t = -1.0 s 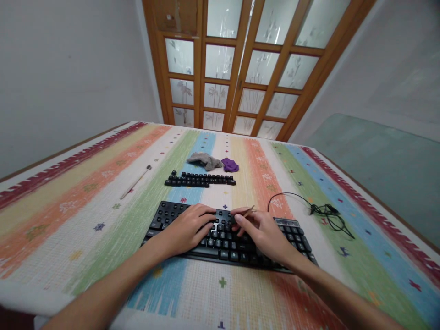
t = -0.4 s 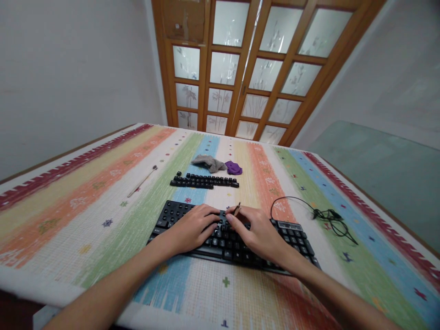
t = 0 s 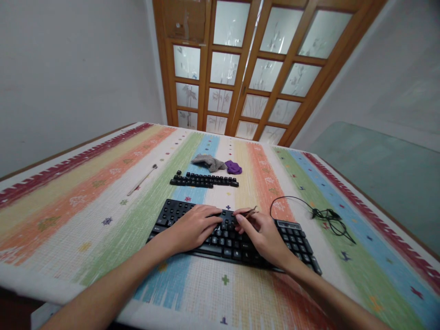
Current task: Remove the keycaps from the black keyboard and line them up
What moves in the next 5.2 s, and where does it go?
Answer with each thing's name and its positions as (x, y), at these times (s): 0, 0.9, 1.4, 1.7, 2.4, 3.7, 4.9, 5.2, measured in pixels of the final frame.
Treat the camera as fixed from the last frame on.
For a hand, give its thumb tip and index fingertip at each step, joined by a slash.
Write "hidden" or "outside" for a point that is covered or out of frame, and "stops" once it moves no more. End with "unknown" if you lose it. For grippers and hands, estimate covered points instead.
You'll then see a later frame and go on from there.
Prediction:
small metal prying tool: (249, 212) (231, 195) (247, 200) (253, 209) (259, 215) stops
small black keycap: hidden hidden (235, 218) (235, 225) (234, 227) (215, 185) stops
left hand: (215, 226)/(224, 224) (214, 227)/(224, 223) (230, 236)/(234, 219) (234, 236)/(236, 224) (232, 231)/(232, 231) (213, 186)/(211, 187) (214, 188)/(213, 189) (216, 211)/(213, 210)
right hand: (238, 216)/(234, 221) (225, 200)/(226, 209) (238, 207)/(234, 216) (244, 217)/(241, 227) (250, 221)/(248, 231) (249, 221)/(243, 224) (246, 223)/(240, 224) (246, 221)/(243, 229)

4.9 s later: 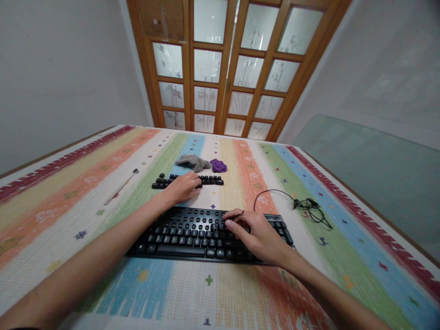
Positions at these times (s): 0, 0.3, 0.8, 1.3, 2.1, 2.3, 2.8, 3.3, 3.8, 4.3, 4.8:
small metal prying tool: (238, 216) (239, 215) (221, 216) (226, 194) (239, 207) (244, 208) (249, 211) (251, 211) (253, 211) (251, 212) (250, 213)
small black keycap: hidden hidden hidden hidden (218, 224) (217, 212) (205, 184) (204, 186) hidden hidden hidden
left hand: (199, 189)/(198, 190) (200, 212)/(198, 211) (200, 218)/(198, 216) (198, 218)/(200, 213) (217, 229)/(214, 226) (216, 215)/(214, 212) (204, 186)/(203, 186) (204, 188)/(201, 188) (203, 187)/(202, 187) (206, 188)/(207, 187) (205, 186)/(203, 189)
right hand: (227, 221)/(222, 224) (227, 219)/(225, 227) (213, 224)/(211, 227) (218, 198)/(218, 208) (229, 214)/(227, 224) (235, 214)/(233, 224) (240, 218)/(237, 226) (241, 218)/(235, 221) (242, 216)/(237, 222) (241, 218)/(237, 225) (240, 218)/(236, 227)

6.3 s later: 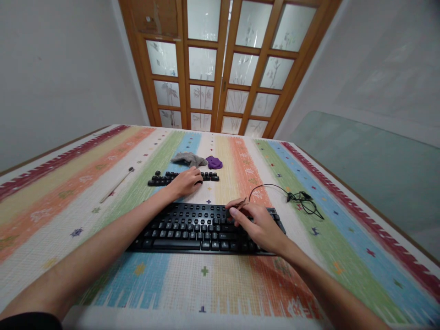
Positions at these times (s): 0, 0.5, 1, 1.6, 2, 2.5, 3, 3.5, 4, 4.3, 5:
small metal prying tool: (241, 204) (239, 202) (218, 209) (219, 186) (222, 187) (228, 191) (232, 192) (243, 201) (247, 202) (245, 204) (224, 212)
small black keycap: hidden hidden hidden hidden (214, 206) (211, 216) (215, 208) (206, 181) stops
left hand: (200, 183)/(200, 185) (203, 203)/(202, 203) (202, 219)/(205, 216) (206, 222)/(211, 211) (214, 223)/(215, 204) (211, 222)/(212, 216) (216, 214)/(218, 211) (205, 183)/(204, 184) (203, 182)/(203, 184) (202, 181)/(202, 184) (207, 191)/(207, 192)
right hand: (231, 211)/(229, 220) (228, 208)/(224, 213) (213, 217)/(212, 222) (213, 193)/(217, 204) (215, 196)/(212, 205) (219, 199)/(219, 210) (225, 201)/(223, 208) (236, 208)/(234, 215) (239, 209)/(236, 216) (235, 211)/(234, 218) (220, 219)/(220, 223)

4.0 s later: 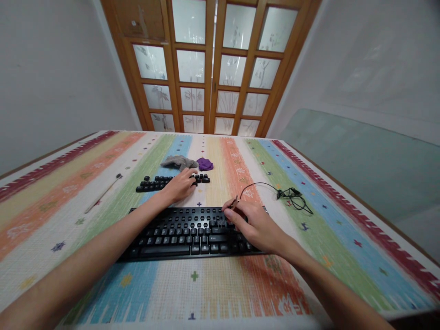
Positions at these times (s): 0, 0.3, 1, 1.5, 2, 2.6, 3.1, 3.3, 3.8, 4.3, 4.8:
small metal prying tool: (234, 203) (233, 205) (213, 214) (218, 190) (230, 193) (231, 193) (235, 196) stops
small black keycap: hidden hidden hidden hidden (218, 210) (209, 200) (202, 182) stops
left hand: (194, 185)/(194, 187) (193, 184)/(193, 187) (198, 194)/(198, 194) (201, 208)/(207, 206) (216, 225)/(222, 204) (210, 202)/(207, 200) (201, 185)/(200, 185) stops
right hand: (225, 211)/(224, 218) (223, 212)/(223, 220) (209, 221)/(209, 225) (212, 196)/(213, 205) (220, 201)/(218, 209) (222, 199)/(222, 207) (226, 202)/(225, 211) stops

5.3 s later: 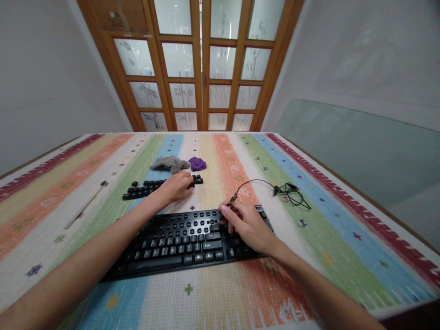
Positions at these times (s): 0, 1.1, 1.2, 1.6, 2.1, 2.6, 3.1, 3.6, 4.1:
small metal prying tool: (232, 199) (240, 195) (239, 195) (218, 219) (219, 223) stops
left hand: (190, 186)/(190, 187) (196, 198)/(195, 198) (200, 211)/(200, 210) (213, 231)/(212, 228) (214, 230)/(212, 231) (214, 231)/(214, 231) (215, 231)/(214, 231) (215, 230)/(214, 231) (216, 232)/(208, 235)
right hand: (221, 207)/(220, 216) (231, 199)/(231, 209) (231, 200)/(233, 210) (222, 225)/(220, 230) (218, 229)/(220, 233) (222, 230)/(221, 226) (221, 230)/(217, 228) (219, 230)/(215, 229) (223, 228)/(222, 230)

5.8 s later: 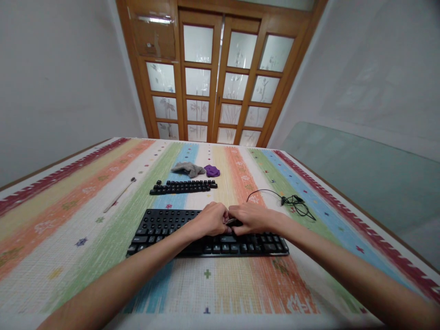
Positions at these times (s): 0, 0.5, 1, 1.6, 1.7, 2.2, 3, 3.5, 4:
small metal prying tool: (230, 221) (225, 218) (224, 200) (224, 194) (224, 194) (224, 190) (223, 190) (222, 191) (203, 207)
wide black keycap: (234, 223) (220, 210) (219, 199) (219, 193) (219, 192) (217, 191) (217, 190) stops
left hand: (228, 232)/(224, 229) (223, 217)/(216, 216) (188, 208)/(188, 205) (159, 201)/(158, 206) (157, 200)/(157, 204) (153, 198)/(154, 201) (151, 198)/(152, 201) (152, 200)/(153, 202) (153, 202)/(154, 204)
right hand: (232, 232)/(234, 224) (224, 213)/(218, 208) (220, 204)/(219, 201) (222, 196)/(221, 197) (223, 195)/(221, 197) (220, 192)/(220, 194) (219, 191)/(221, 193) (218, 192)/(220, 195) (209, 175)/(198, 185)

